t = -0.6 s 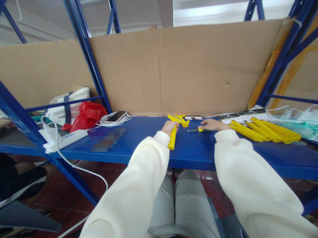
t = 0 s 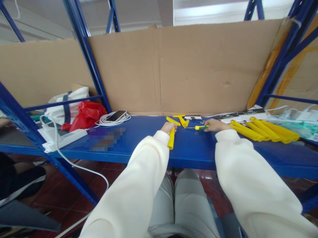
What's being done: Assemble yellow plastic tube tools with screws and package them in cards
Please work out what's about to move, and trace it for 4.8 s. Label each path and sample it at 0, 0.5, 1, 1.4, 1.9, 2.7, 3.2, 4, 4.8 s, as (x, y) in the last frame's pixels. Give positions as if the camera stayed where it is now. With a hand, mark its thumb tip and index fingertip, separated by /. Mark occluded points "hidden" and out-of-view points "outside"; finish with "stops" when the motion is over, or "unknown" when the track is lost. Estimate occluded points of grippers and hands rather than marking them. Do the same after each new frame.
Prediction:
green and yellow screwdriver: (200, 128) (196, 120) (195, 118) (195, 118) (196, 117) (196, 117) (195, 120) (193, 118) (193, 118)
right hand: (204, 132)/(205, 129) (195, 111)/(201, 118) (196, 108)/(201, 115) (197, 108)/(201, 115) (198, 107)/(202, 114) (197, 108)/(202, 115) (195, 108)/(202, 116) (197, 107)/(200, 114) (197, 107)/(201, 113)

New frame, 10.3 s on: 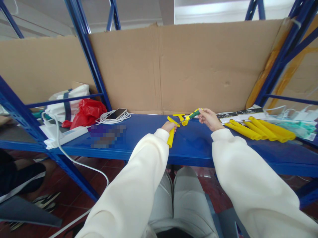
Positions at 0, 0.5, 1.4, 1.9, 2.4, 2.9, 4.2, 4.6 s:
green and yellow screwdriver: (191, 116) (191, 115) (189, 120) (186, 127) (190, 128) (196, 127) stops
right hand: (196, 107)/(199, 111) (196, 107)/(199, 110) (192, 115)/(195, 117) (191, 127)/(193, 126) (197, 126)/(197, 128) (206, 120)/(206, 122) (203, 122)/(199, 123) (203, 123)/(201, 124)

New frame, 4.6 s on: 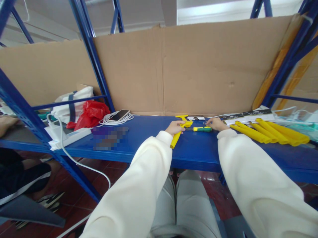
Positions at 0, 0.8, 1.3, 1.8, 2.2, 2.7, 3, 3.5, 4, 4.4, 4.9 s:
yellow plastic tube tool with T-head: (177, 135) (178, 135) (178, 135) (179, 134) (179, 135) (179, 135) (179, 136) (180, 135) (184, 129) (177, 131) (177, 131)
left hand: (185, 130)/(185, 122) (185, 130)/(189, 122) (185, 129)/(189, 122) (185, 129)/(189, 121) (186, 130)/(191, 123) (188, 133)/(194, 125) (188, 133)/(193, 126) (186, 131)/(191, 124) (184, 130)/(191, 122) (181, 127)/(182, 116) (184, 125)/(182, 114)
right hand: (207, 125)/(204, 126) (192, 119)/(194, 120) (189, 123)/(191, 123) (187, 122)/(191, 119) (189, 124)/(191, 120) (194, 127)/(193, 122) (192, 127)/(193, 121) (189, 126)/(191, 123) (190, 120)/(191, 119) (205, 119)/(204, 120) (208, 124)/(206, 123)

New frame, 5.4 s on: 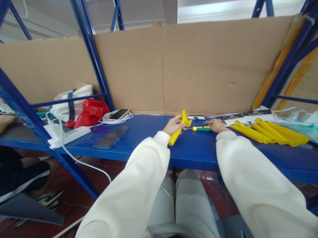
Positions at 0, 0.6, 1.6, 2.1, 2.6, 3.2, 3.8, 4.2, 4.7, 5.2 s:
left hand: (186, 125)/(184, 113) (185, 126)/(183, 113) (187, 126)/(184, 113) (187, 126)/(184, 114) (187, 127)/(183, 114) (188, 126)/(185, 114) (188, 129)/(187, 116) (189, 129)/(188, 117) (190, 130)/(190, 118) (188, 125)/(188, 116)
right hand: (207, 125)/(204, 123) (203, 125)/(203, 126) (209, 126)/(206, 127) (210, 127)/(206, 128) (211, 127)/(206, 129) (208, 121)/(204, 123) (189, 118)/(190, 120) (188, 118)/(189, 118) (188, 119)/(186, 119) (188, 117)/(186, 119)

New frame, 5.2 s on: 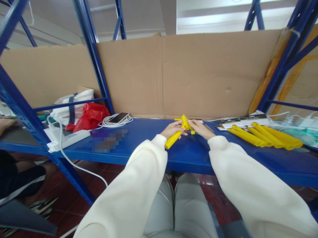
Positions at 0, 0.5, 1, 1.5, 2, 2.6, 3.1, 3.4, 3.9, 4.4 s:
green and yellow screwdriver: (196, 133) (197, 132) (194, 120) (192, 120) stops
left hand: (186, 129)/(186, 120) (178, 127)/(175, 120) (177, 130)/(174, 123) (177, 130)/(175, 124) (178, 130)/(176, 124) (177, 131)/(177, 124) (179, 130)/(177, 124) (179, 130)/(177, 124) (179, 130)/(177, 124) (177, 129)/(175, 122)
right hand: (186, 120)/(184, 123) (199, 135)/(200, 133) (194, 117)/(198, 119) (193, 115)/(197, 118) (193, 115)/(197, 118) (193, 114)/(198, 118) (198, 115)/(200, 114) (197, 111)/(199, 113) (202, 106)/(199, 116) (201, 109)/(199, 114)

